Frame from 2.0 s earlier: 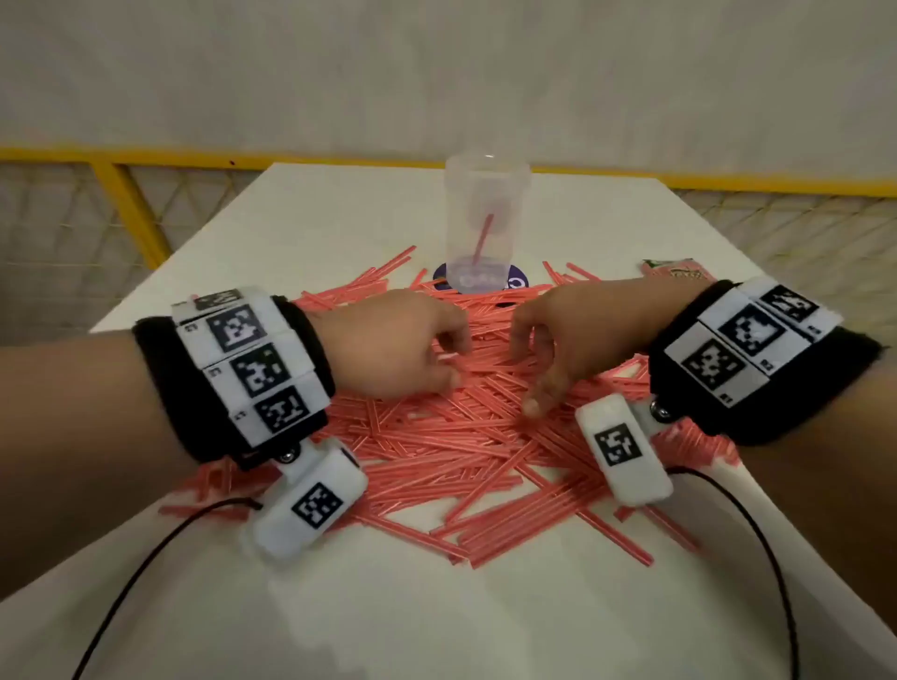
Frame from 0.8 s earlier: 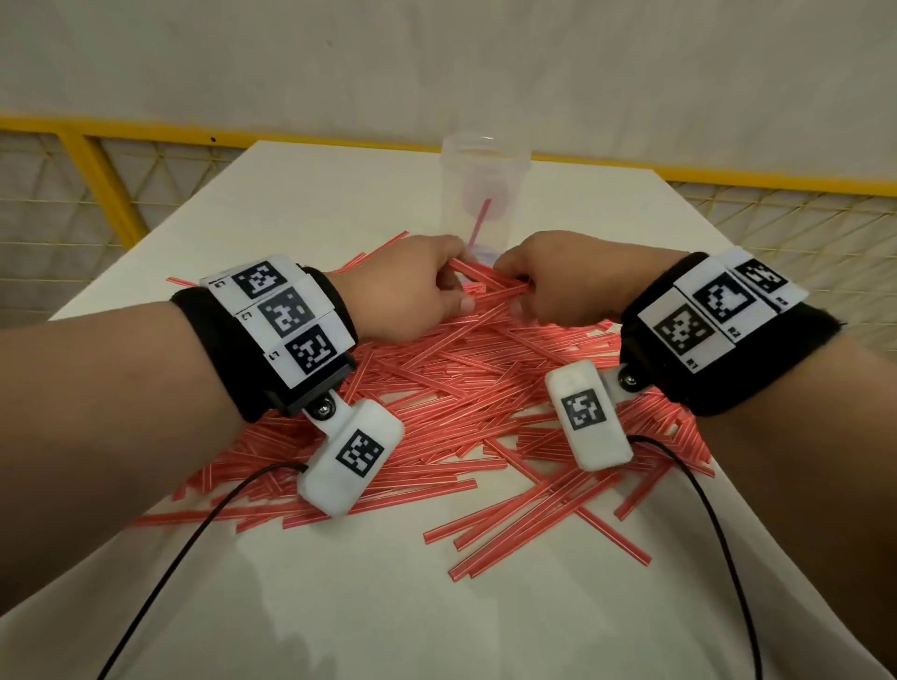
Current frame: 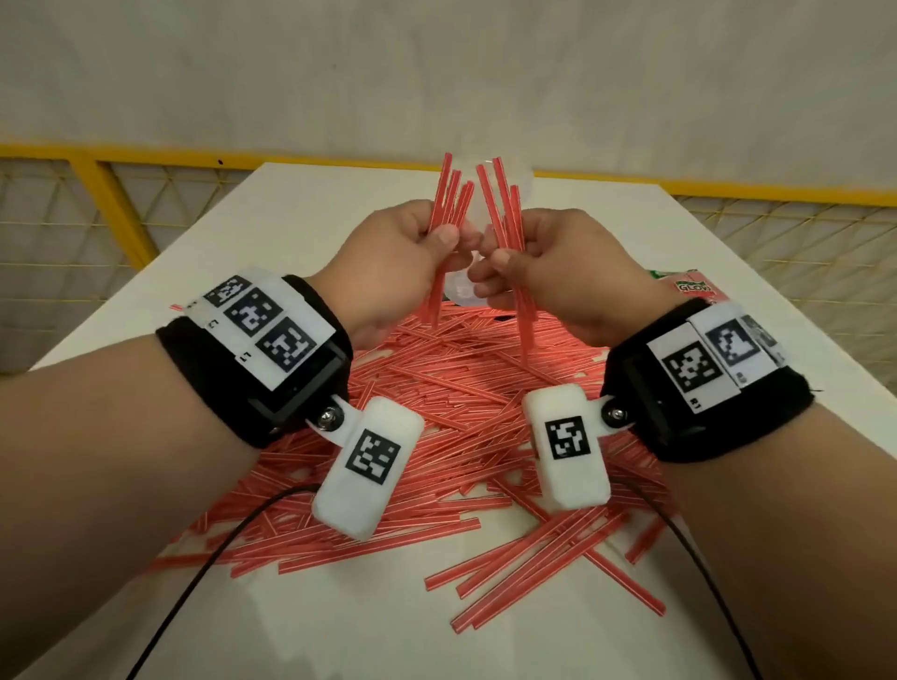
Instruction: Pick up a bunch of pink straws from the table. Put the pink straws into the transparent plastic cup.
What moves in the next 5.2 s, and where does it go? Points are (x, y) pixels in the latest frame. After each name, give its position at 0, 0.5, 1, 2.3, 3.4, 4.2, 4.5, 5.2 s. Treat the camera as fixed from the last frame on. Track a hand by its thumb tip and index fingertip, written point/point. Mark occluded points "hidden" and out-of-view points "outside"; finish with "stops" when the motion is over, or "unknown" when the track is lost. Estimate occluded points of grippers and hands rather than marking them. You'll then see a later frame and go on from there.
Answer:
bunch of pink straws: (476, 236) (474, 257) (484, 250) (501, 240) (418, 244) (369, 220) (406, 188) (426, 176)
left hand: (450, 229)/(474, 232) (476, 239)/(492, 212) (492, 242)/(514, 136) (493, 189)/(532, 184) (433, 137)/(455, 170) (342, 164)/(368, 168) (382, 101)/(407, 122) (410, 91)/(443, 118)
right hand: (495, 254)/(479, 248) (477, 254)/(457, 236) (475, 267)/(451, 251) (481, 250)/(475, 239) (507, 348)/(501, 328) (531, 242)/(536, 261) (512, 195)/(509, 210) (493, 169)/(489, 187)

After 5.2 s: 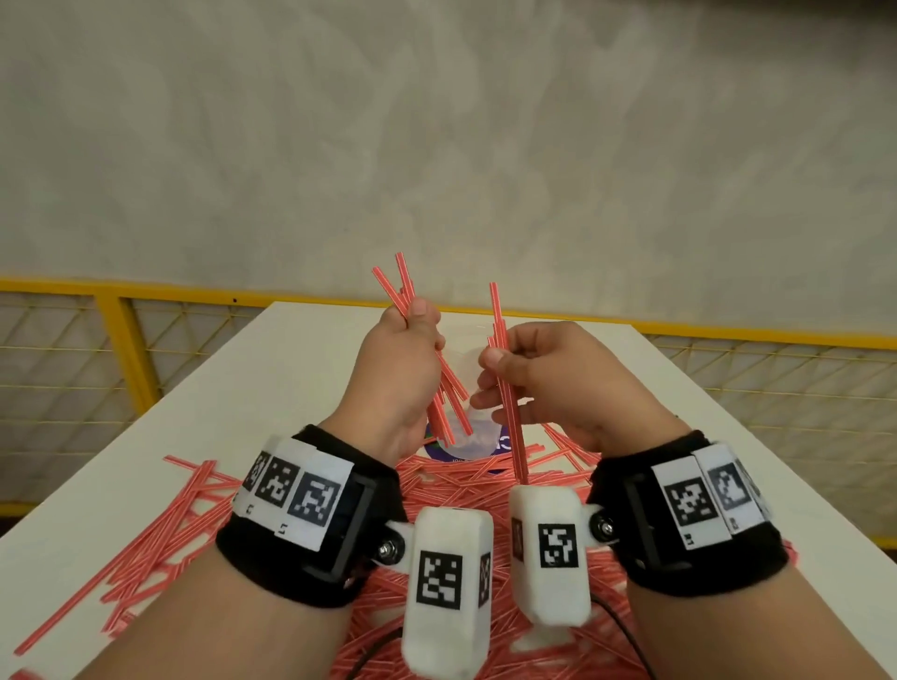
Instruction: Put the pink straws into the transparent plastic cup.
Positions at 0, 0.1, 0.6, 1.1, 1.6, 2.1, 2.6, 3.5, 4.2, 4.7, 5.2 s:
bunch of pink straws: (426, 356) (439, 365) (464, 377) (413, 366) (406, 377) (401, 434) (436, 439) (487, 390) (489, 428) (489, 447) (509, 414)
left hand: (414, 291)/(442, 311) (429, 298)/(454, 319) (453, 318)/(475, 333) (421, 307)/(442, 326) (425, 330)/(440, 345) (416, 385)/(425, 399) (433, 399)/(445, 392) (514, 385)/(517, 376) (487, 403)/(529, 342) (470, 407)/(515, 378) (477, 391)/(454, 378)
right hand: (485, 351)/(481, 366) (483, 343)/(480, 359) (479, 324)/(474, 352) (482, 444)/(487, 433) (515, 547)/(493, 490) (513, 480)/(500, 463) (449, 445)/(458, 420) (463, 439)/(450, 413) (461, 444)/(455, 435) (465, 439)/(463, 418) (492, 394)/(489, 395)

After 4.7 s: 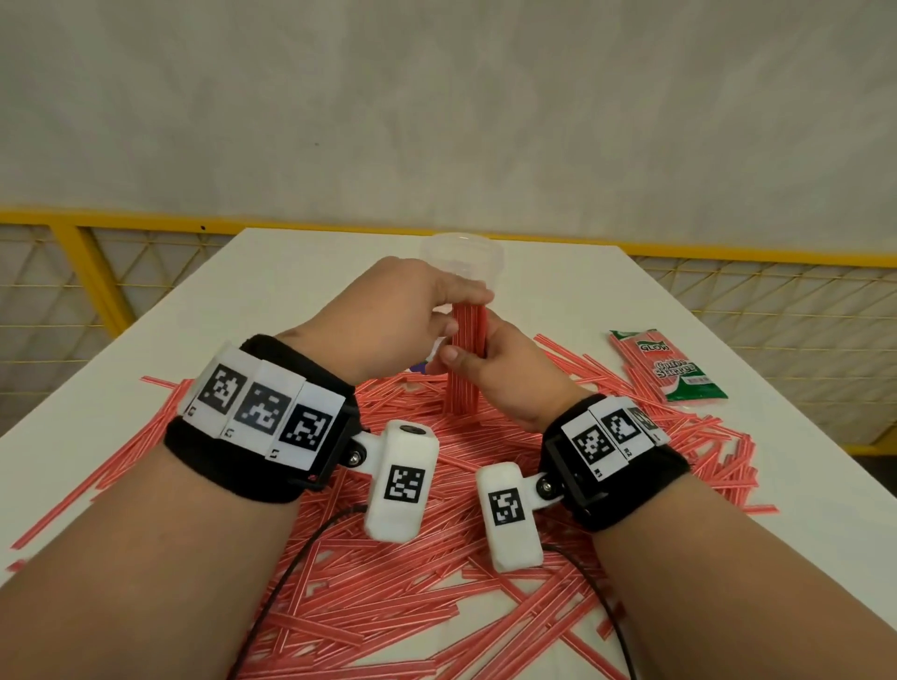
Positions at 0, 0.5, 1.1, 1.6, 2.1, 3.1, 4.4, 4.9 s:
bunch of pink straws: (467, 353) (485, 319) (484, 290) (441, 252) (445, 260) (381, 247) (426, 240) (443, 248)
left hand: (446, 313)/(492, 283) (452, 295)/(429, 283) (493, 301)/(500, 328) (448, 249)/(461, 269) (442, 250)/(458, 259) (391, 242)/(402, 252) (447, 247)/(450, 270) (450, 245)/(467, 278)
right hand: (443, 346)/(440, 327) (468, 299)/(465, 300) (476, 249)/(444, 269) (456, 215)/(470, 180) (470, 233)/(481, 202) (510, 157)/(522, 117) (457, 206)/(475, 180) (461, 213)/(468, 189)

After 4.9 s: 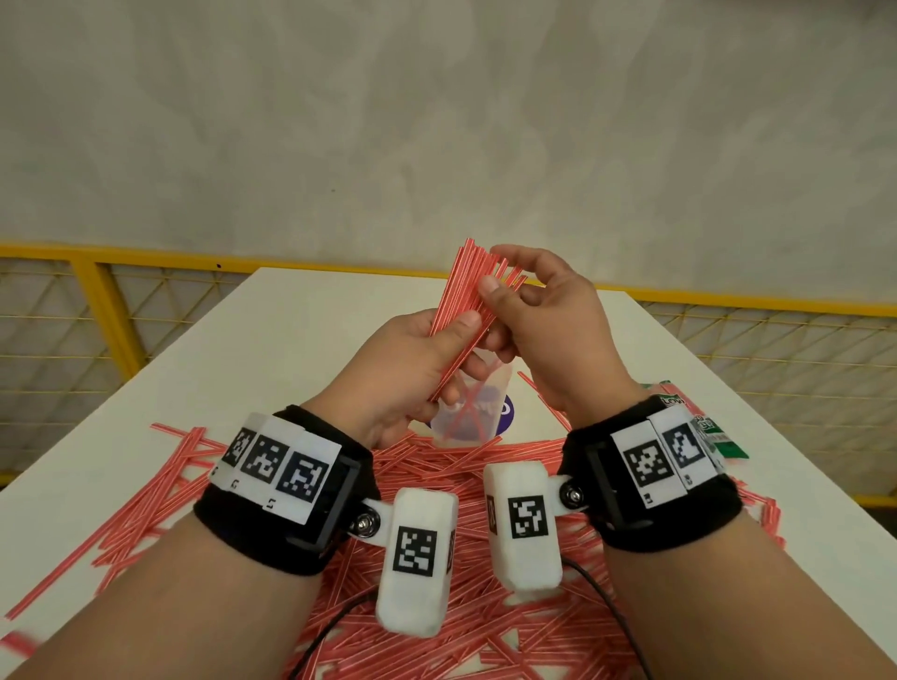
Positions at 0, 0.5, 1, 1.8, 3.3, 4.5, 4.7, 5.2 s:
bunch of pink straws: (464, 308) (410, 290) (416, 296) (459, 306) (421, 297) (463, 312) (426, 299) (426, 305)
left hand: (471, 307)/(488, 338) (425, 286)/(440, 314) (428, 296)/(445, 322) (470, 303)/(488, 342) (430, 298)/(450, 334) (468, 314)/(487, 360) (438, 299)/(460, 344) (447, 314)/(454, 349)
right hand: (483, 275)/(489, 252) (555, 240)/(573, 207) (500, 292)/(490, 254) (480, 272)/(489, 239) (506, 289)/(490, 260) (520, 262)/(510, 246) (579, 241)/(571, 222) (511, 291)/(493, 282)

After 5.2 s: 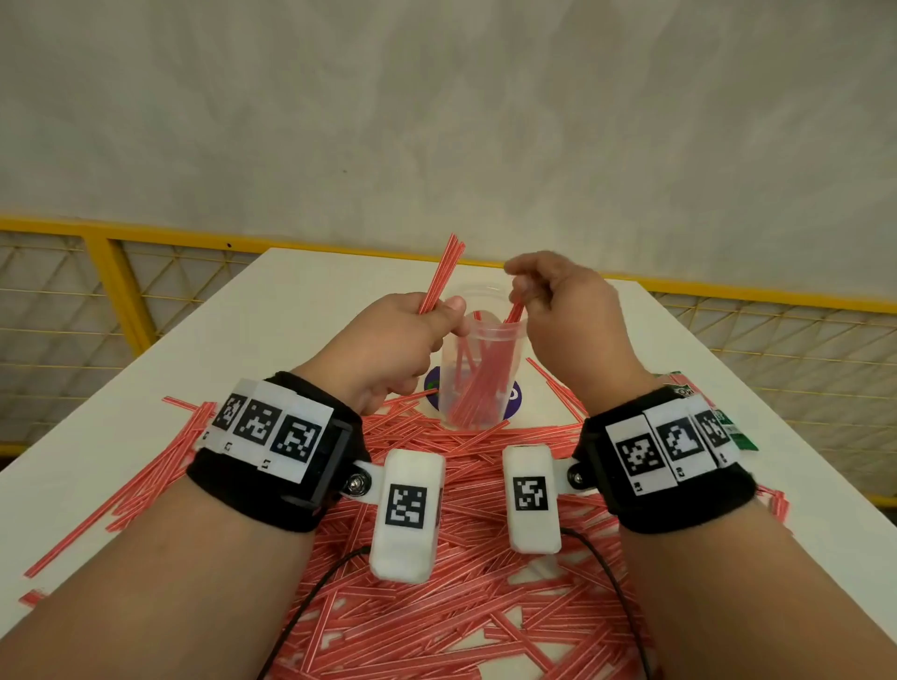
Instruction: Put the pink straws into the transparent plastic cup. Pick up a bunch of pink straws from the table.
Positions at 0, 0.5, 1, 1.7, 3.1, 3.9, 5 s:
bunch of pink straws: (437, 286) (459, 302) (490, 290) (484, 376) (497, 380) stops
bunch of pink straws: hidden hidden hidden hidden hidden (509, 457) (513, 428)
left hand: (458, 294)/(465, 331) (504, 358)/(466, 357) (508, 360)/(476, 340) (453, 311)/(475, 296) (457, 476)/(451, 422) (493, 479)/(480, 431) (446, 461)/(456, 414)
right hand: (524, 274)/(506, 264) (493, 247)/(489, 216) (518, 247)/(521, 225) (510, 283)/(489, 271) (547, 492)/(517, 415) (545, 491)/(531, 443) (598, 416)/(573, 420)

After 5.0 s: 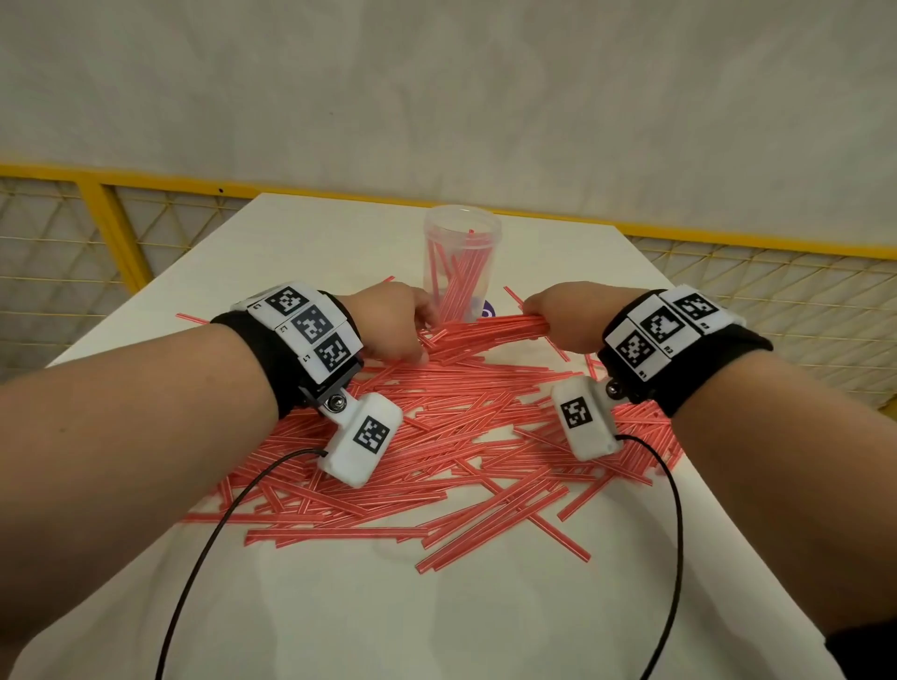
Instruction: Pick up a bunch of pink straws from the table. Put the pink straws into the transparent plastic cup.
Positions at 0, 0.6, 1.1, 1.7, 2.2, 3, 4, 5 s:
bunch of pink straws: (484, 334) (488, 326) (471, 328) (460, 320) (465, 283) (589, 237) (567, 253) (566, 272)
left hand: (425, 360)/(435, 324) (457, 348)/(448, 309) (454, 337)/(452, 313) (433, 333)/(438, 303) (427, 314)/(428, 284) (549, 253)/(590, 192) (578, 167)/(619, 116) (572, 199)/(605, 167)
right hand: (555, 321)/(536, 328) (552, 328)/(530, 336) (517, 331)/(497, 330) (498, 331)/(492, 326) (504, 305)/(489, 306) (555, 250)/(555, 235) (537, 283)/(533, 273) (538, 280)/(536, 267)

